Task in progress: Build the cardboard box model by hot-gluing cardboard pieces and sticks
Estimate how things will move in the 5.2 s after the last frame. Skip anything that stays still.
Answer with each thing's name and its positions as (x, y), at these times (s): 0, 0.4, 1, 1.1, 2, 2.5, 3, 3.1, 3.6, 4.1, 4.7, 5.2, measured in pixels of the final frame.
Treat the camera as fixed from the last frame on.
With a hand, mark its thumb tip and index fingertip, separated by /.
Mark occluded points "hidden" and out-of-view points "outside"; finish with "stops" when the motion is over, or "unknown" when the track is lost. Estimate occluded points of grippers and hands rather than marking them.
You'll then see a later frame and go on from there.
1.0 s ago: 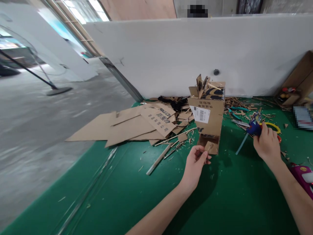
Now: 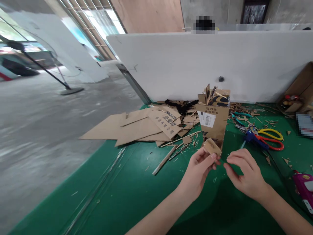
small cardboard crank piece: (212, 147) (217, 140) (257, 98) (258, 100) (237, 109) (231, 97) (230, 97) (230, 97) (230, 99) stops
left hand: (218, 154)/(216, 155) (226, 146)/(221, 148) (184, 103)/(181, 99) (184, 93)/(182, 85) (214, 100)/(220, 87) (215, 96)/(218, 86) (213, 96)/(216, 84) stops
right hand: (227, 165)/(225, 164) (225, 148)/(225, 148) (265, 96)/(268, 92) (268, 93)/(269, 88) (246, 100)/(241, 100) (237, 84)/(236, 85) (232, 83)/(230, 83) (231, 83)/(229, 84) (229, 85)/(228, 86) stops

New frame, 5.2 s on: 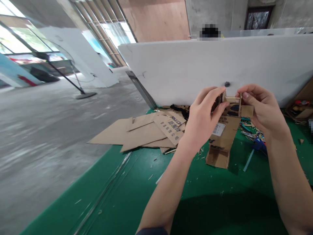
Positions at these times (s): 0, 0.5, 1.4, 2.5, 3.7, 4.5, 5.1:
small cardboard crank piece: (244, 108) (243, 109) (237, 109) (234, 103) (227, 105) (231, 104) (235, 104)
left hand: (223, 102)/(229, 91) (224, 102)/(230, 92) (224, 102)/(231, 92) (224, 103)/(231, 91) (214, 108)/(222, 90) (215, 114)/(217, 84) (220, 115)/(221, 87)
right hand: (241, 93)/(239, 93) (241, 94)/(239, 95) (239, 93)/(238, 93) (231, 102)/(228, 93) (229, 103)/(228, 95) (238, 103)/(237, 104) (238, 103)/(238, 106)

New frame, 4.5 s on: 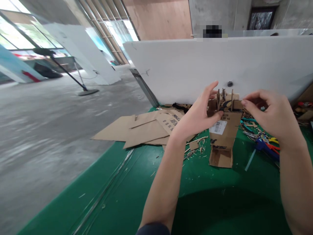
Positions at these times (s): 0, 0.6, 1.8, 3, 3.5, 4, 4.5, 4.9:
small cardboard crank piece: (235, 103) (239, 104) (238, 104) (239, 104) (242, 105) (243, 106) stops
right hand: (242, 103)/(241, 104) (242, 102)/(242, 105) (240, 104)/(241, 107) (242, 104)/(242, 104) (245, 103)/(241, 92) (249, 97)/(244, 100) (247, 97)/(245, 97) (251, 96)/(249, 105)

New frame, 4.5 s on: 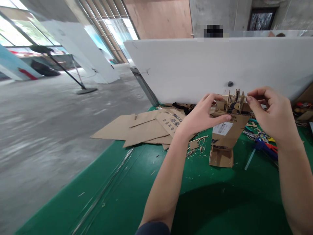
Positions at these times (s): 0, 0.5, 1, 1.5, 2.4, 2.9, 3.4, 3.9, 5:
black string: (233, 104) (233, 104) (233, 104) (233, 104) (233, 104) (236, 100) (237, 90) (243, 87) hidden
left hand: (230, 117)/(224, 101) (232, 117)/(226, 102) (232, 117)/(226, 101) (232, 117)/(226, 98) (227, 78)/(232, 97) (236, 84)/(233, 95) (237, 80)/(236, 73) (247, 68)/(260, 51) unknown
right hand: (248, 97)/(246, 97) (252, 96)/(249, 105) (252, 100)/(248, 101) (250, 98)/(249, 104) stops

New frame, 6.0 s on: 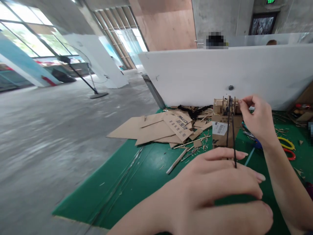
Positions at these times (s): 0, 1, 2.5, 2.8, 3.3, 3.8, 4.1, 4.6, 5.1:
black string: (232, 131) (234, 127) (225, 129) (220, 128) (219, 135) (220, 137) (221, 137) (221, 130) (224, 132)
left hand: (267, 230)/(274, 215) (236, 156)/(242, 153) (226, 136)/(227, 142) (233, 157)/(232, 158) (212, 134)/(205, 139) (214, 129)/(213, 131) (214, 129)/(213, 132) (214, 128)/(214, 131) (214, 128)/(215, 130)
right hand: (240, 102)/(240, 107) (241, 102)/(241, 106) (226, 150)/(231, 157) (226, 123)/(233, 127) (220, 122)/(227, 130) (218, 121)/(228, 128) (222, 121)/(227, 125) (225, 139)/(226, 141) (229, 152)/(228, 151)

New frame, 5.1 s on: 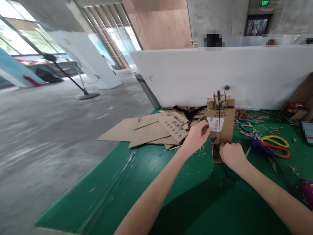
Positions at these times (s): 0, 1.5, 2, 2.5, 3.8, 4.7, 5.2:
small cardboard crank piece: (229, 102) (229, 102) (229, 102) (229, 102) (229, 102) (219, 103) (218, 106)
cardboard box model: (221, 128) (215, 128) (215, 128) (214, 127) (215, 128) (215, 127) (218, 128)
black string: (220, 132) (214, 138) (214, 138) (214, 138) (210, 142) (212, 135) (212, 133)
left hand: (211, 128)/(211, 130) (203, 122)/(199, 111) (202, 98)/(202, 87) (201, 109)/(208, 113) (208, 109)/(208, 112) (202, 98)/(200, 102) (204, 91)/(207, 90)
right hand: (226, 151)/(225, 151) (230, 133)/(234, 135) (226, 132)/(229, 121) (224, 133)/(227, 120) (220, 130)/(232, 111) (216, 129)/(229, 107) (216, 133)/(233, 109)

